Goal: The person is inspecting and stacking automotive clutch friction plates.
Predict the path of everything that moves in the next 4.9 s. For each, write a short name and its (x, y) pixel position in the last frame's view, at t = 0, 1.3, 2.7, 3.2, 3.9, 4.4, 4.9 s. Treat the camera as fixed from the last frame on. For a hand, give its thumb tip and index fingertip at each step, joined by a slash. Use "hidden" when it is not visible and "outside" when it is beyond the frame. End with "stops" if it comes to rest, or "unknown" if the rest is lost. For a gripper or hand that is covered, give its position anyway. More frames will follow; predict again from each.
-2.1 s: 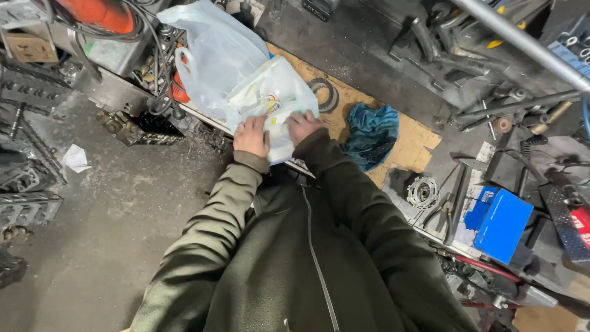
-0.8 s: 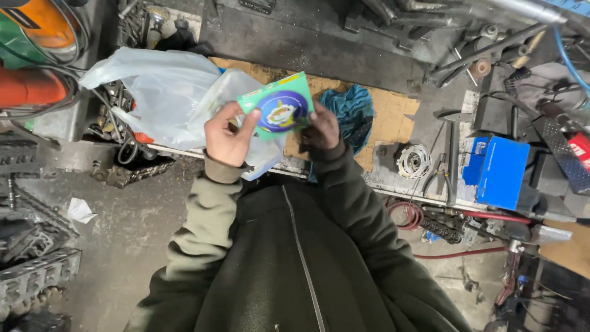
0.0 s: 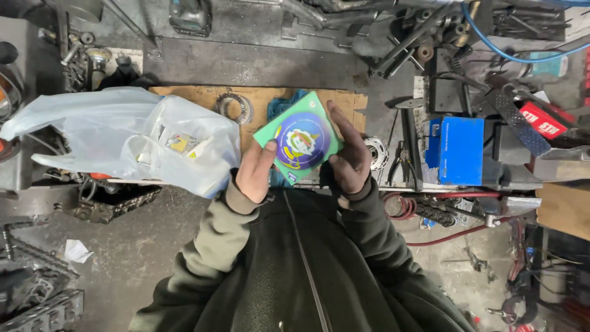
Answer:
green cardboard clutch plate box: (299, 139) (325, 190) (322, 131) (294, 151) (331, 176) (336, 182) (335, 188)
left hand: (273, 143)/(280, 135) (309, 208)/(310, 197) (295, 151)/(295, 134) (281, 150)/(280, 132) (315, 166)/(317, 163) (326, 173)/(324, 170) (332, 177)/(327, 175)
right hand: (331, 158)/(334, 115) (337, 175)/(332, 160) (341, 165)/(336, 143) (301, 160)/(307, 147) (333, 163)/(331, 152) (335, 171)/(335, 161) (345, 183)/(347, 178)

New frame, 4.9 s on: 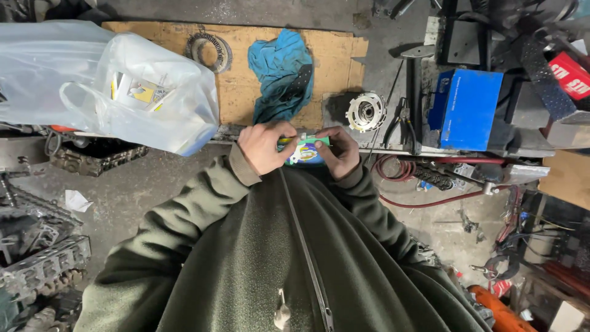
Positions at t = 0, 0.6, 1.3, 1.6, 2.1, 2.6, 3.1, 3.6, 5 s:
green cardboard clutch plate box: (303, 150) (299, 144) (294, 137) (296, 139) (295, 138) (292, 138) (279, 127) (257, 103) (256, 108)
stack of yellow clutch friction plates: hidden hidden hidden hidden hidden hidden hidden (321, 109) (296, 90)
clear plastic wrapper: hidden hidden hidden hidden hidden hidden hidden (320, 109) (295, 90)
left hand: (297, 139)/(291, 136) (293, 145)/(297, 135) (297, 160)/(295, 103) (298, 163)/(301, 110) (295, 165)/(299, 109) (289, 165)/(292, 113) (282, 158)/(290, 110) (262, 134)/(253, 81) (278, 108)/(275, 89)
right hand: (318, 144)/(320, 138) (301, 150)/(304, 143) (306, 135)/(308, 129) (296, 139)/(305, 122) (303, 141)/(307, 118) (312, 125)/(309, 127) (301, 134)/(307, 121) (338, 117)/(332, 115) (327, 102)/(321, 90)

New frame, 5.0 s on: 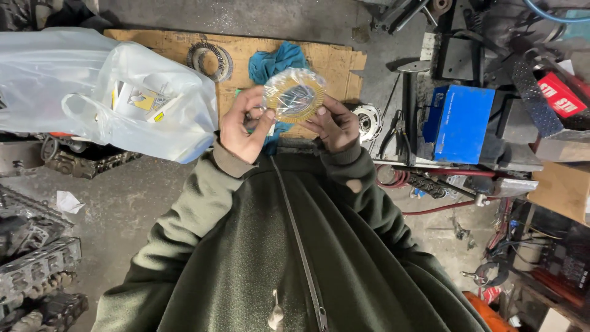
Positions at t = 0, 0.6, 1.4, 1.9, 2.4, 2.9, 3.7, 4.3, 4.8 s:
stack of yellow clutch friction plates: (294, 96) (276, 117) (298, 158) (299, 170) (263, 154) (254, 147) (191, 131) (239, 144) (246, 158)
clear plastic wrapper: (293, 95) (276, 116) (297, 157) (299, 167) (264, 151) (255, 145) (193, 130) (236, 142) (240, 152)
left hand: (276, 113)/(273, 95) (295, 133)/(276, 83) (290, 143)/(309, 131) (294, 153)/(317, 145) (250, 142)/(271, 126) (258, 157)/(254, 120) (173, 126)/(164, 106) (209, 163)/(217, 118) (215, 157)/(227, 130)
right hand: (325, 108)/(318, 95) (287, 133)/(287, 120) (309, 165)/(308, 162) (311, 183)/(309, 181) (282, 156)/(291, 159) (260, 161)/(265, 124) (293, 127)/(297, 97) (254, 133)/(257, 124) (254, 130)/(243, 112)

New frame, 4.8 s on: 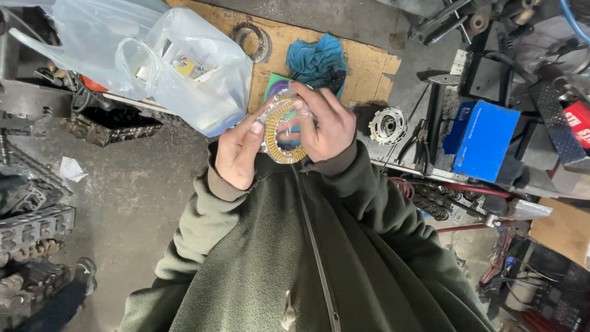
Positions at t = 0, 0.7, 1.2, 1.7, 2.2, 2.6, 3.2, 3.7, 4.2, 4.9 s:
stack of yellow clutch friction plates: (288, 130) (289, 149) (293, 138) (297, 143) (299, 149) (269, 109) (288, 122) (303, 136) (319, 153) (308, 135)
clear plastic wrapper: (283, 124) (290, 141) (298, 127) (316, 121) (316, 128) (321, 129) (328, 132) (313, 151) (317, 151) (322, 151)
left hand: (259, 124)/(272, 101) (273, 128)/(276, 123) (285, 137)/(272, 137) (285, 138)/(281, 128) (291, 146)/(298, 131) (253, 110)/(259, 101) (272, 123)/(272, 107) (281, 141)/(278, 125) (289, 162)/(291, 145) (285, 143)/(276, 128)
right hand: (300, 104)/(295, 84) (305, 109)/(300, 116) (322, 105)/(308, 116) (325, 107)/(314, 104) (320, 115)/(310, 111) (344, 111)/(339, 104) (362, 96)/(350, 106) (306, 140)/(332, 118) (320, 131)/(331, 125) (320, 129)/(328, 110)

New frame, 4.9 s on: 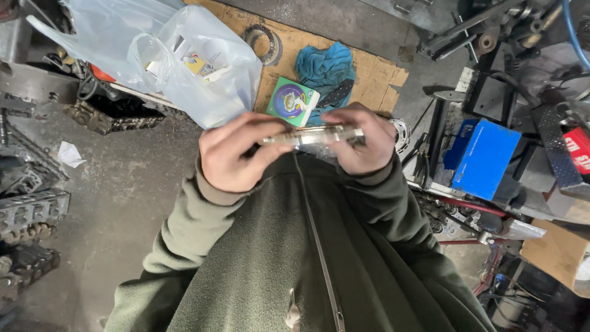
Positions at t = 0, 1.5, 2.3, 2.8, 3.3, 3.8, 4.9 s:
stack of yellow clutch friction plates: (312, 136) (294, 108) (299, 115) (297, 116) (297, 123) (231, 144) (287, 181)
clear plastic wrapper: (323, 154) (304, 162) (359, 90) stops
single clutch plate ring: hidden hidden (310, 123) (345, 140) (347, 147) (291, 163) (390, 133)
left hand: (288, 142)/(281, 126) (289, 120)/(287, 113) (279, 113)/(286, 106) (278, 109)/(280, 107) (252, 115)/(265, 119) (232, 154)/(226, 147) (285, 164)/(282, 168)
right hand: (323, 131)/(333, 114) (317, 115)/(306, 136) (300, 127)/(320, 94) (341, 112)/(315, 127) (341, 116)/(336, 117) (263, 154)/(258, 135) (365, 146)/(397, 116)

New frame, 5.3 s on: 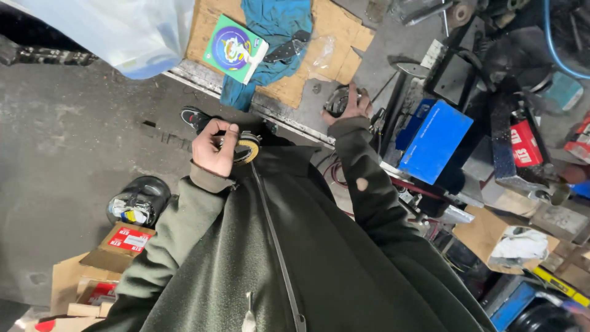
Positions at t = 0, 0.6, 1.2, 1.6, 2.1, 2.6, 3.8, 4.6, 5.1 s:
stack of yellow clutch friction plates: (240, 148) (229, 136) (135, 144) (165, 121) (222, 119) (231, 120) (245, 115) (254, 112) (250, 108)
round silver clutch hub: (344, 102) (347, 106) (347, 106) (347, 106) (334, 98) (330, 93) (328, 102) (321, 99) (322, 98)
left hand: (234, 127)/(233, 130) (195, 116)/(212, 121) (108, 153)/(129, 145) (170, 134)/(166, 131) (225, 130)/(219, 127) (235, 131)/(230, 131) (241, 120)/(240, 121) (247, 110)/(246, 114) (249, 114)/(248, 114)
right hand: (323, 114)/(353, 82) (269, 132)/(265, 104) (145, 129)/(135, 116) (178, 108)/(166, 94) (310, 111)/(349, 78) (315, 104)/(343, 71) (344, 95)/(347, 86) (338, 98)/(348, 85) (333, 91)/(338, 77)

